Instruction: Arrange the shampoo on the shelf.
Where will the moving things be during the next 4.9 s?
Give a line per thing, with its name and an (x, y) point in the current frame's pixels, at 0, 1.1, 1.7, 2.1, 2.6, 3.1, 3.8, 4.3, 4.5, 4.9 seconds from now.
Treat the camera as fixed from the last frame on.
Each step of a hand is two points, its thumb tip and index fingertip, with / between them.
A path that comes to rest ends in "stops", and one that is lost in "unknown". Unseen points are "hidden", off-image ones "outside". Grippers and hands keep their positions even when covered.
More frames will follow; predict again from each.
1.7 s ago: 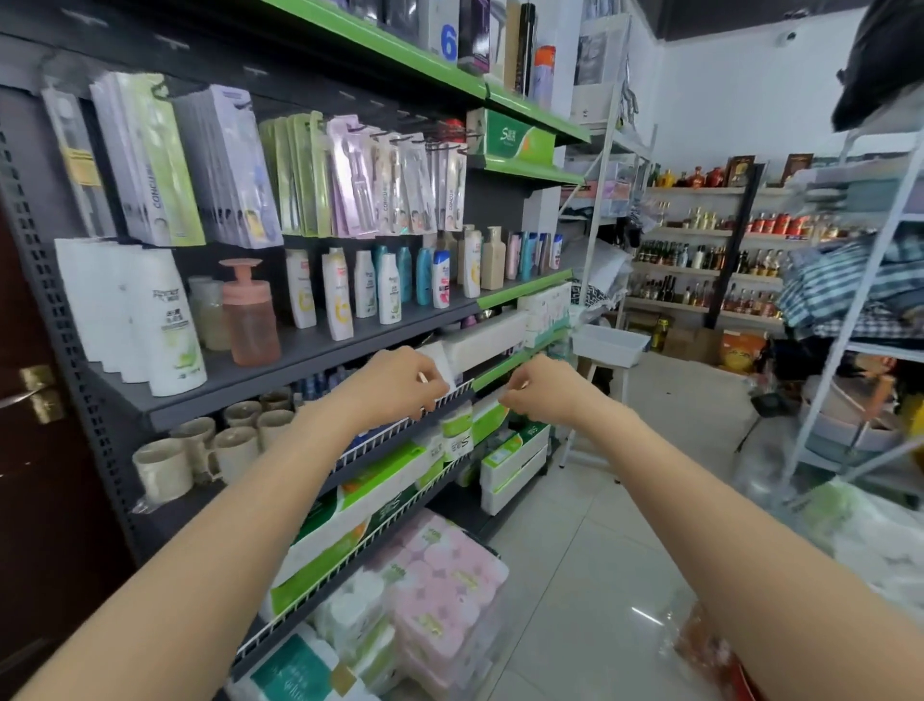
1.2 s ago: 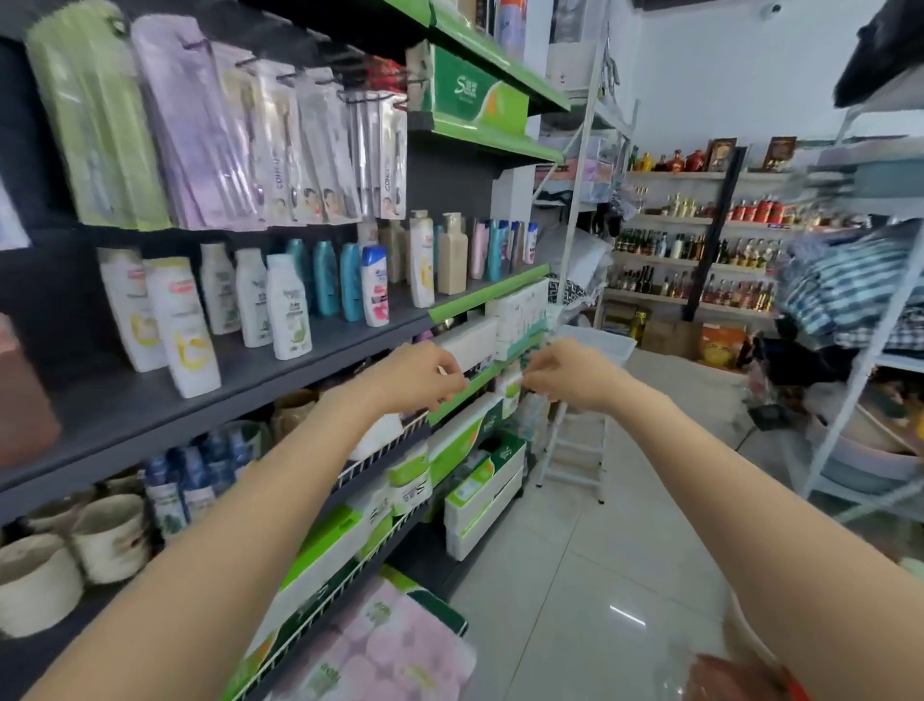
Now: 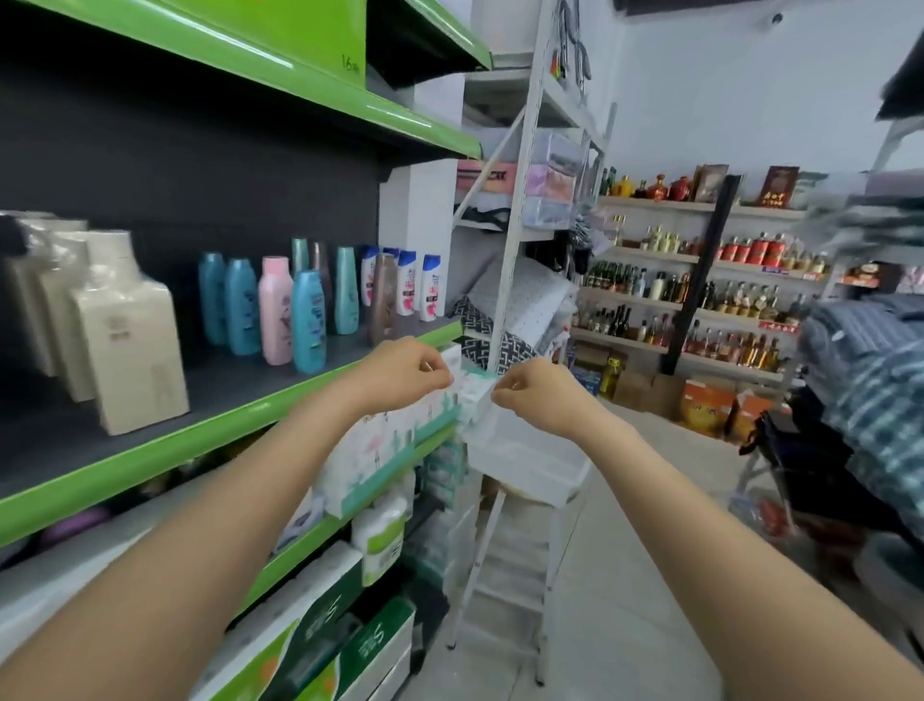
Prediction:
white and pink shampoo bottle with blue cap: (430, 288) (430, 288) (430, 288) (432, 285) (436, 275) (444, 262) stops
left hand: (454, 373)/(454, 379) (469, 293)/(466, 296) (431, 276)/(421, 268) (432, 278)/(425, 274) (438, 281)/(436, 277) (446, 277)/(433, 263) (444, 280)/(434, 263) (442, 284)/(437, 265) (451, 284)/(437, 270) (446, 292)/(425, 270)
right hand: (491, 389)/(493, 397) (483, 299)/(479, 304) (444, 273)/(438, 264) (435, 269)/(431, 264) (443, 258)/(436, 260) (449, 249)/(440, 256) (459, 256)/(451, 252) (448, 253)/(445, 264) (449, 259)/(442, 262) (448, 256)/(440, 256)

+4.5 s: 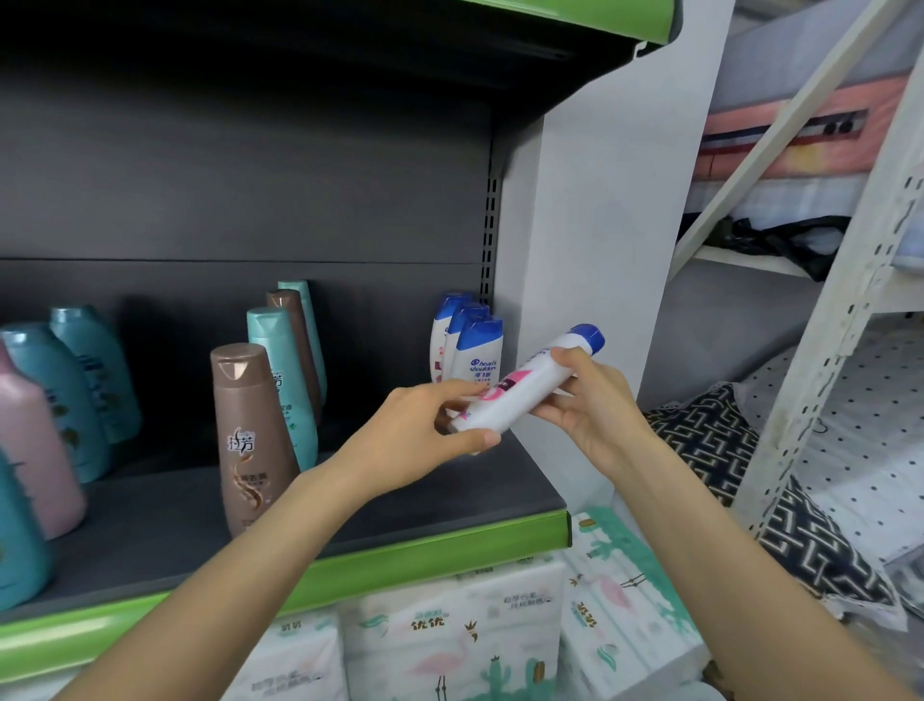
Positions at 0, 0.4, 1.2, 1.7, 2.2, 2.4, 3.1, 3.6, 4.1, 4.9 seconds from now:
white and pink shampoo bottle with blue cap: (525, 384) (508, 378) (496, 412) (505, 417) (507, 416) (498, 423) stops
white and pink shampoo bottle with blue cap: (476, 367) (476, 367) (476, 367) (476, 367) (473, 383) (472, 383) (431, 377) (381, 467) (369, 528) (372, 558)
left hand: (501, 438)/(495, 384) (494, 450)/(469, 375) (489, 380)/(484, 323) (497, 380)/(488, 329) (478, 337)/(460, 313) (481, 343)/(464, 327) (441, 327)/(425, 305) (356, 373)/(348, 364) (292, 451)/(351, 397) (307, 684)/(344, 536)
right hand: (546, 354)/(535, 359) (540, 348)/(531, 342) (508, 381)/(503, 336) (513, 359)/(506, 333) (514, 358)/(508, 337) (515, 357)/(510, 340) (501, 334)/(496, 303) (293, 476)/(393, 344) (308, 541)/(404, 398) (373, 488)/(372, 473)

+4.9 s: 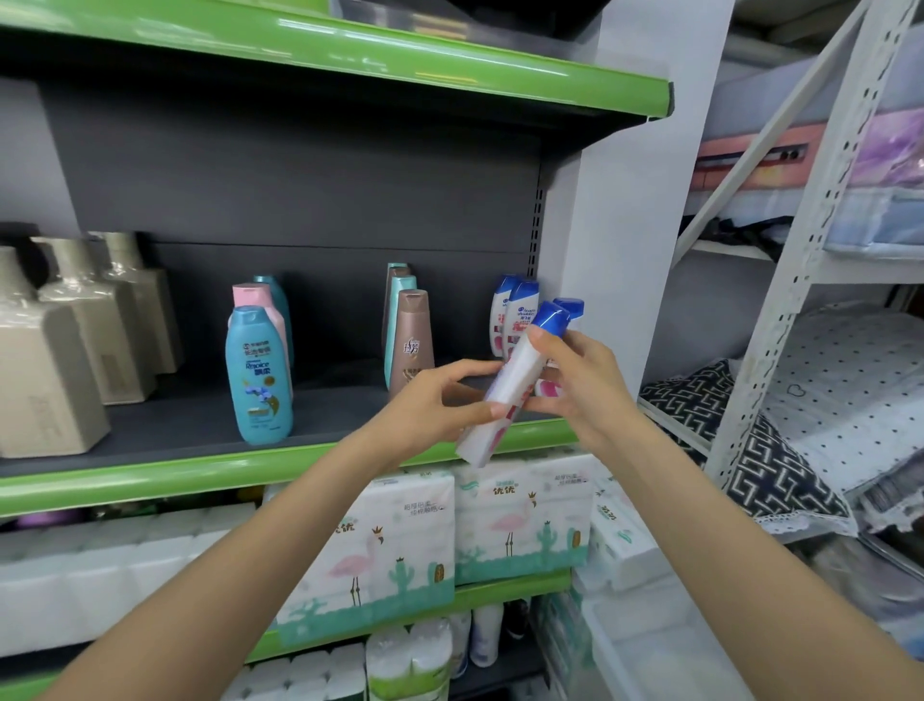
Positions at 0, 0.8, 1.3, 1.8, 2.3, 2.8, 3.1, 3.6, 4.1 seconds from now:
white and pink shampoo bottle with blue cap: (511, 384) (507, 389) (499, 394) (510, 387) (524, 375) (541, 351) (524, 321) (532, 330) (536, 333)
left hand: (506, 408)/(511, 358) (464, 435)/(467, 390) (455, 429)/(455, 394) (463, 414)/(461, 389) (491, 409)/(474, 376) (543, 337)/(537, 318) (520, 310)/(504, 296) (528, 327)/(509, 315) (530, 318)/(521, 305)
right hand: (528, 332)/(521, 333) (552, 365)/(544, 353) (543, 373)/(535, 369) (546, 352)/(543, 352) (569, 350)/(563, 345) (560, 321)/(561, 291) (577, 296)/(581, 273) (568, 306)/(566, 296) (570, 306)/(567, 297)

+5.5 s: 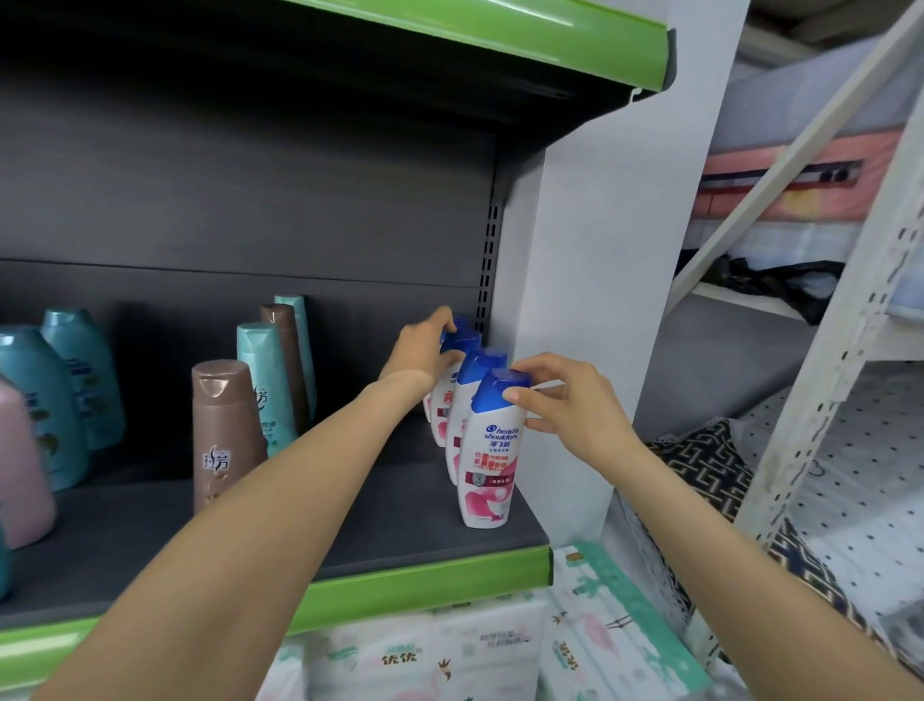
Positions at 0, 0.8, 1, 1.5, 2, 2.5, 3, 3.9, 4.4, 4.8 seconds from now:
white and pink shampoo bottle with blue cap: (452, 390) (412, 394) (410, 403) (347, 502) (264, 519) (297, 527) (273, 520) (268, 559) (242, 586) (350, 476)
left hand: (455, 349)/(451, 331) (424, 334)/(421, 297) (422, 333)/(418, 290) (346, 383)/(354, 334) (191, 410)/(201, 357) (154, 444)/(188, 423) (154, 483)/(175, 416) (170, 464)/(180, 410) (200, 451)/(156, 453) (330, 357)/(302, 374)
right hand: (508, 385)/(510, 368) (498, 390)/(512, 331) (468, 381)/(477, 325) (351, 473)/(352, 447) (324, 593)/(321, 561) (380, 559)/(406, 493) (344, 589)/(378, 524) (365, 629)/(401, 533) (333, 673)/(331, 575) (369, 533)/(403, 473)

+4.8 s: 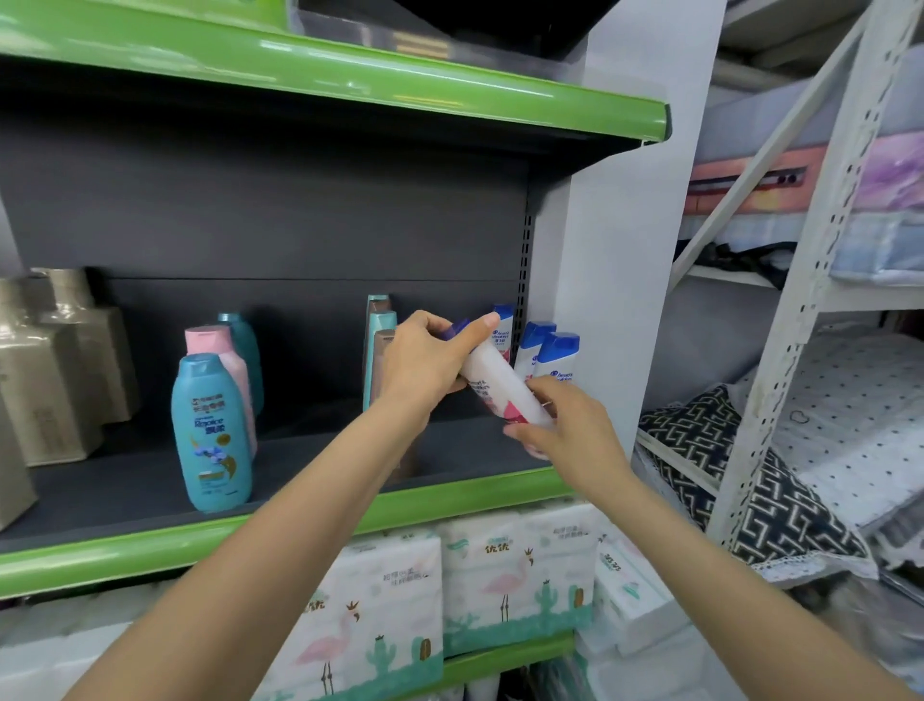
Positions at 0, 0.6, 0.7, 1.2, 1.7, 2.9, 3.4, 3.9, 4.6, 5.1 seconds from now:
white and pink shampoo bottle with blue cap: (500, 383) (521, 329) (508, 327) (498, 344) (501, 353) (512, 351) stops
white and pink shampoo bottle with blue cap: (502, 334) (502, 334) (502, 334) (502, 334) (502, 334) (487, 340) (473, 348) (474, 350) (471, 411) (471, 424)
left hand: (492, 311)/(460, 328) (511, 289)/(493, 272) (509, 291)/(489, 268) (501, 317)/(483, 301) (495, 327)/(488, 308) (483, 315)/(497, 299) (484, 317)/(473, 300) (484, 298)/(473, 282) (479, 338)/(472, 309) (447, 456)/(467, 436)
right hand: (504, 425)/(516, 391) (532, 346)/(526, 326) (547, 320)/(542, 308) (538, 326)/(535, 324) (541, 323)/(533, 320) (540, 327)/(530, 318) (542, 332)/(533, 320) (537, 303)/(529, 293) (481, 386)/(473, 362) (489, 403)/(477, 388)

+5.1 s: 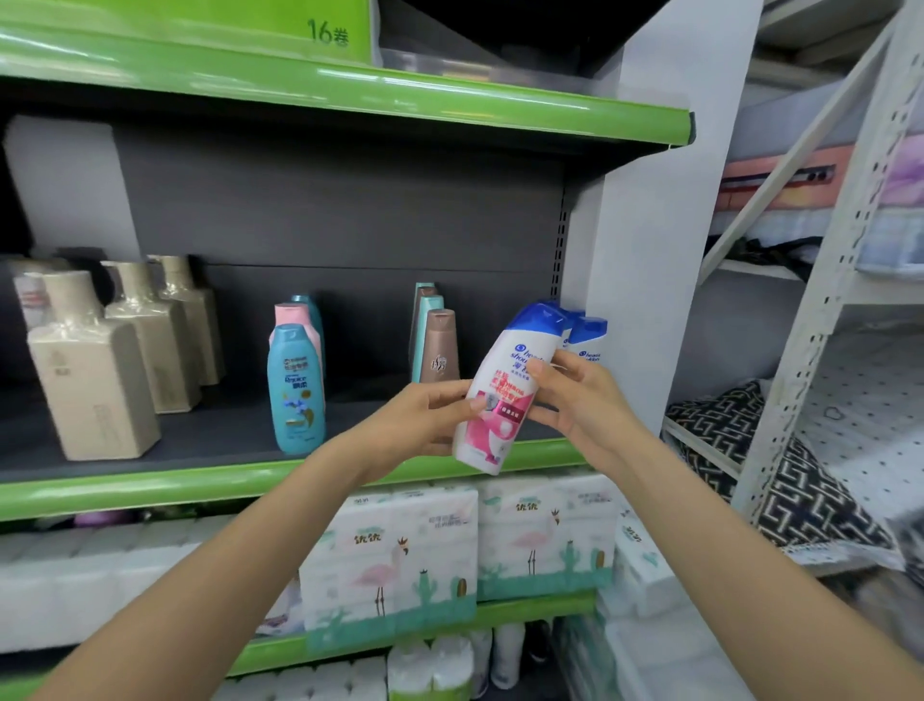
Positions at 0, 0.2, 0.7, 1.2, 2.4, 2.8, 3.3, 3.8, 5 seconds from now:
white and pink shampoo bottle with blue cap: (508, 389) (506, 392) (503, 375) (518, 367) (570, 281) (558, 246) (556, 264) (552, 286) (547, 289)
left hand: (492, 401)/(507, 389) (485, 413)/(499, 378) (490, 418)/(500, 348) (497, 429)/(486, 389) (546, 308)/(543, 302) (522, 274)/(518, 267) (530, 285)/(520, 283) (541, 294)/(535, 308) (534, 294)/(535, 306)
right hand: (525, 364)/(515, 354) (527, 365)/(515, 352) (533, 333)/(519, 342) (562, 343)/(549, 339) (568, 265)/(570, 265) (560, 233)/(567, 225) (545, 263)/(555, 252) (544, 293)/(540, 282) (540, 294)/(537, 282)

